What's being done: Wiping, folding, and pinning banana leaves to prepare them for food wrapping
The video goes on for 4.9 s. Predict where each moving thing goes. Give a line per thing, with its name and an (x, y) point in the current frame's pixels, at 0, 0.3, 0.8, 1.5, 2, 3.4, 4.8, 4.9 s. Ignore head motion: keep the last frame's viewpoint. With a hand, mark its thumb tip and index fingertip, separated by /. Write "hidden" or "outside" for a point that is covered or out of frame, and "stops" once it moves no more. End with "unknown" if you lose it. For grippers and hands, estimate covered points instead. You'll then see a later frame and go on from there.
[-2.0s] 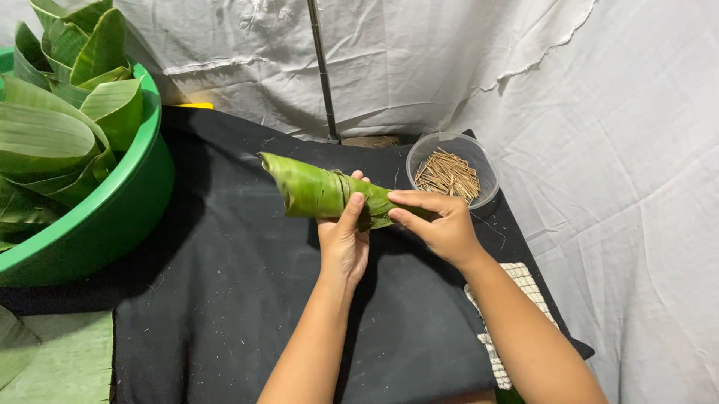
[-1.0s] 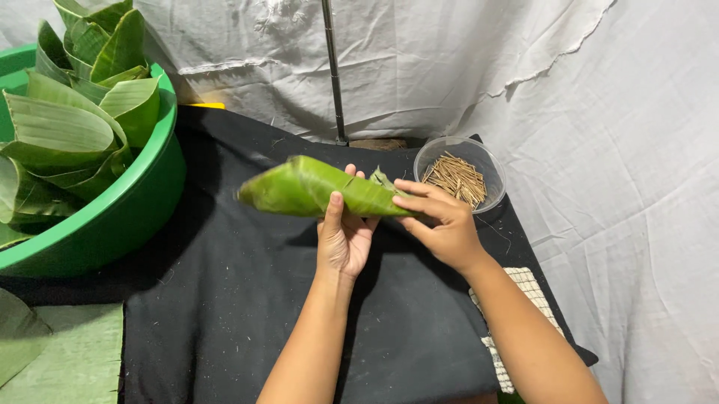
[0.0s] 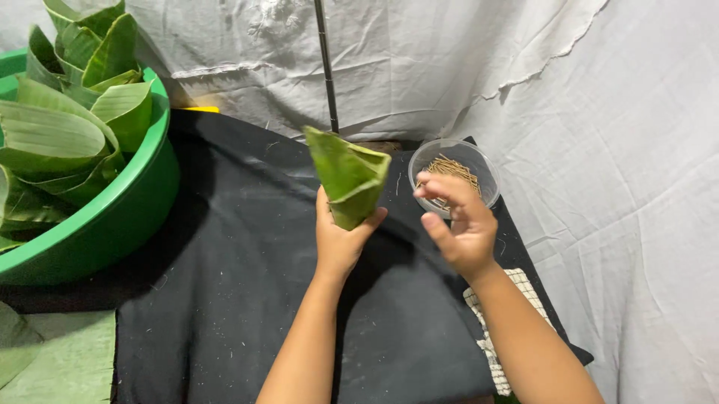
rolled banana leaf cone: (349, 182) (380, 206) (403, 224) (397, 221) (426, 201) (423, 207) stops
left hand: (388, 213)/(341, 174) (397, 236)/(391, 214) (409, 258)/(407, 234) (384, 224)/(398, 223) (412, 244)/(404, 190) (403, 221)/(389, 227) (406, 226)/(394, 229) (406, 228)/(395, 225)
right hand: (423, 212)/(426, 185) (419, 211)/(436, 173) (434, 197)/(437, 205) (433, 206)/(438, 221) (445, 188)/(448, 197) (439, 181)/(433, 191) (445, 190)/(446, 175) (432, 190)/(435, 199)

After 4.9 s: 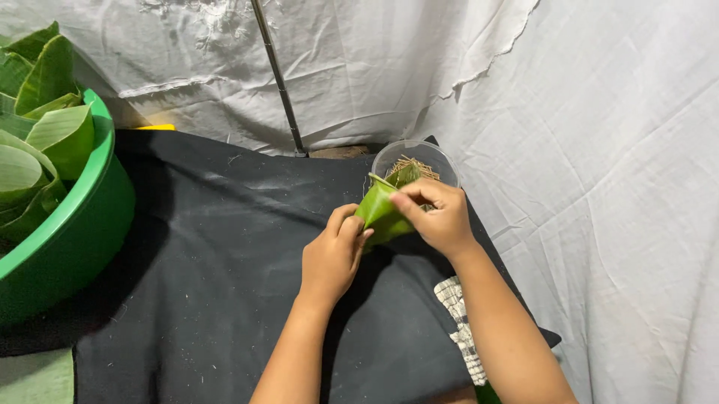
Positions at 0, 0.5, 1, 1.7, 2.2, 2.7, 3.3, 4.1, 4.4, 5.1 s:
rolled banana leaf cone: (383, 211) (385, 209) (342, 200) (304, 184) (267, 203) (276, 198) (286, 197) (305, 191) (321, 205) (339, 230)
left hand: (371, 231)/(360, 229) (374, 231)/(368, 227) (316, 210)/(305, 192) (319, 206)/(309, 180) (249, 220)/(284, 184) (261, 213)/(286, 181) (266, 201)/(297, 178) (318, 213)/(307, 184) (238, 238)/(306, 184) (327, 203)/(319, 195)
right hand: (392, 191)/(396, 200) (397, 185)/(401, 203) (379, 205)/(395, 163) (340, 254)/(339, 215) (345, 234)/(342, 214) (353, 221)/(353, 206) (365, 208)/(358, 206) (388, 220)/(352, 182) (403, 211)/(354, 179) (381, 235)/(335, 219)

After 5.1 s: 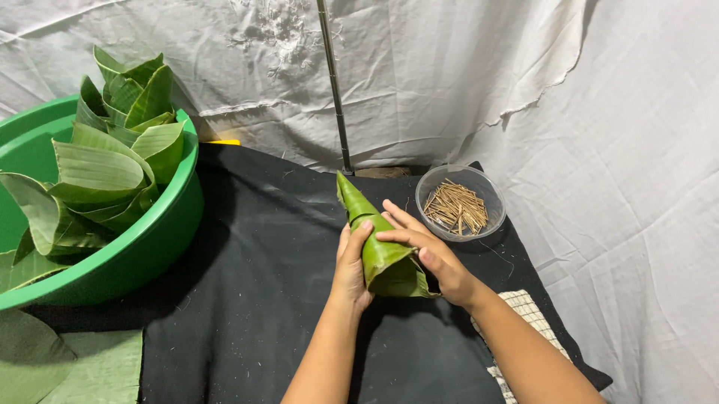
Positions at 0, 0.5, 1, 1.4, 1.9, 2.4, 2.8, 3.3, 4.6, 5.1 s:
rolled banana leaf cone: (380, 247) (331, 228) (345, 236) (348, 233) (346, 232) (346, 234) (344, 225) (360, 218) (324, 219) (337, 214)
left hand: (370, 221)/(361, 212) (340, 226)/(308, 214) (328, 226)/(316, 215) (332, 223)/(325, 214) (334, 222)/(318, 211) (354, 225)/(326, 205) (320, 225)/(340, 203) (298, 238)/(368, 200) (339, 225)/(339, 205) (341, 217)/(355, 204)
right hand: (422, 255)/(378, 236) (425, 236)/(406, 219) (381, 282)/(360, 262) (394, 272)/(373, 244) (409, 260)/(386, 230) (428, 261)/(401, 237) (390, 273)/(372, 256) (409, 239)/(402, 228) (384, 259)/(380, 235) (390, 248)/(390, 242)

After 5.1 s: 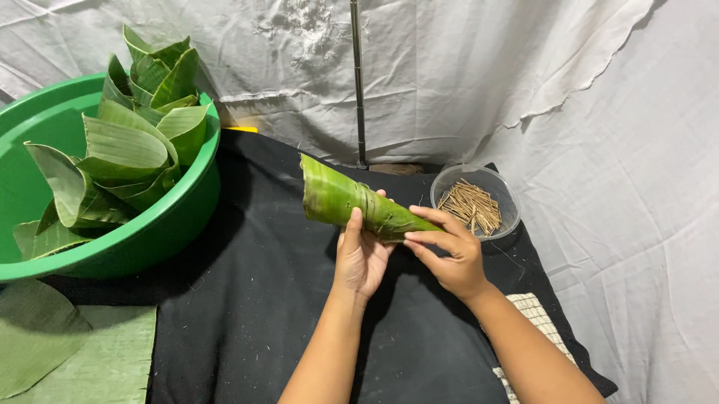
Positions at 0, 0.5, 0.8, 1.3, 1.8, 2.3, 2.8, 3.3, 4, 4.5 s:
rolled banana leaf cone: (354, 204) (338, 203) (342, 202) (375, 206) (383, 231) (381, 241) (366, 225) (365, 223) (374, 216) (392, 205)
left hand: (358, 208)/(371, 196) (345, 208)/(366, 198) (362, 211)/(368, 197) (393, 238)/(356, 187) (352, 215)/(365, 210) (359, 211)/(323, 200) (342, 207)/(331, 200) (331, 211)/(336, 201) (337, 207)/(344, 196) (398, 239)/(390, 213)
right hand: (405, 241)/(406, 235) (417, 239)/(410, 239) (419, 238)/(414, 219) (475, 244)/(427, 188) (456, 254)/(396, 230) (417, 240)/(411, 217) (404, 257)/(394, 249) (405, 247)/(394, 242) (415, 238)/(403, 232) (424, 237)/(411, 203)

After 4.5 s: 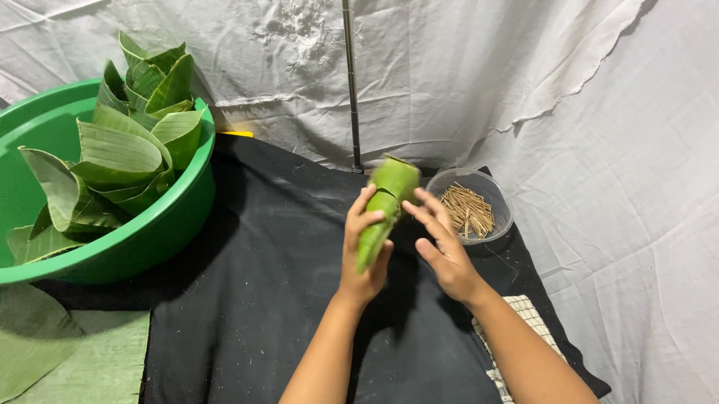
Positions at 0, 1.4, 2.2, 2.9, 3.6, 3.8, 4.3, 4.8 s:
rolled banana leaf cone: (384, 208) (336, 211) (325, 213) (337, 210) (341, 214) (341, 214) (341, 210) (361, 230)
left hand: (391, 242)/(383, 216) (337, 209)/(348, 199) (356, 218)/(353, 198) (355, 221)/(357, 200) (314, 211)/(326, 203) (324, 211)/(332, 199) (269, 242)/(335, 185) (274, 242)/(344, 198)
right hand: (417, 239)/(404, 205) (402, 249)/(386, 246) (408, 239)/(406, 228) (419, 229)/(417, 217) (418, 234)/(420, 215) (414, 234)/(409, 216) (432, 219)/(431, 202) (434, 220)/(439, 191)

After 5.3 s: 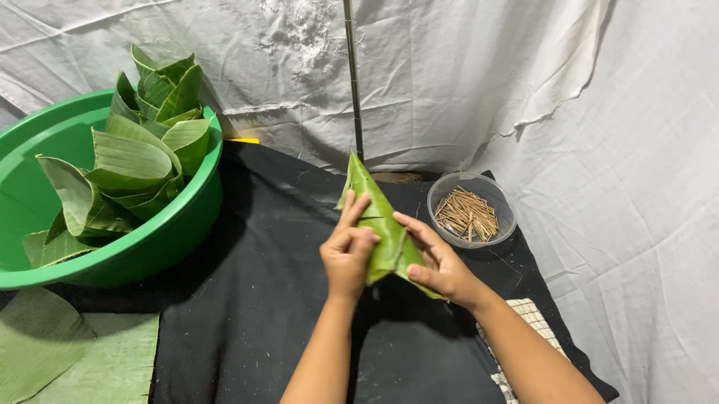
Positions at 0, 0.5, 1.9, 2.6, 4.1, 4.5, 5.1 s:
rolled banana leaf cone: (377, 230) (395, 216) (369, 220) (362, 224) outside outside outside
left hand: (376, 231)/(380, 238) (389, 225)/(371, 196) (353, 215)/(349, 206) (316, 223)/(294, 222) outside outside outside
right hand: (406, 272)/(397, 216) (406, 254)/(400, 222) (410, 248)/(410, 248) (410, 246)/(405, 231) outside outside outside/(126, 394)

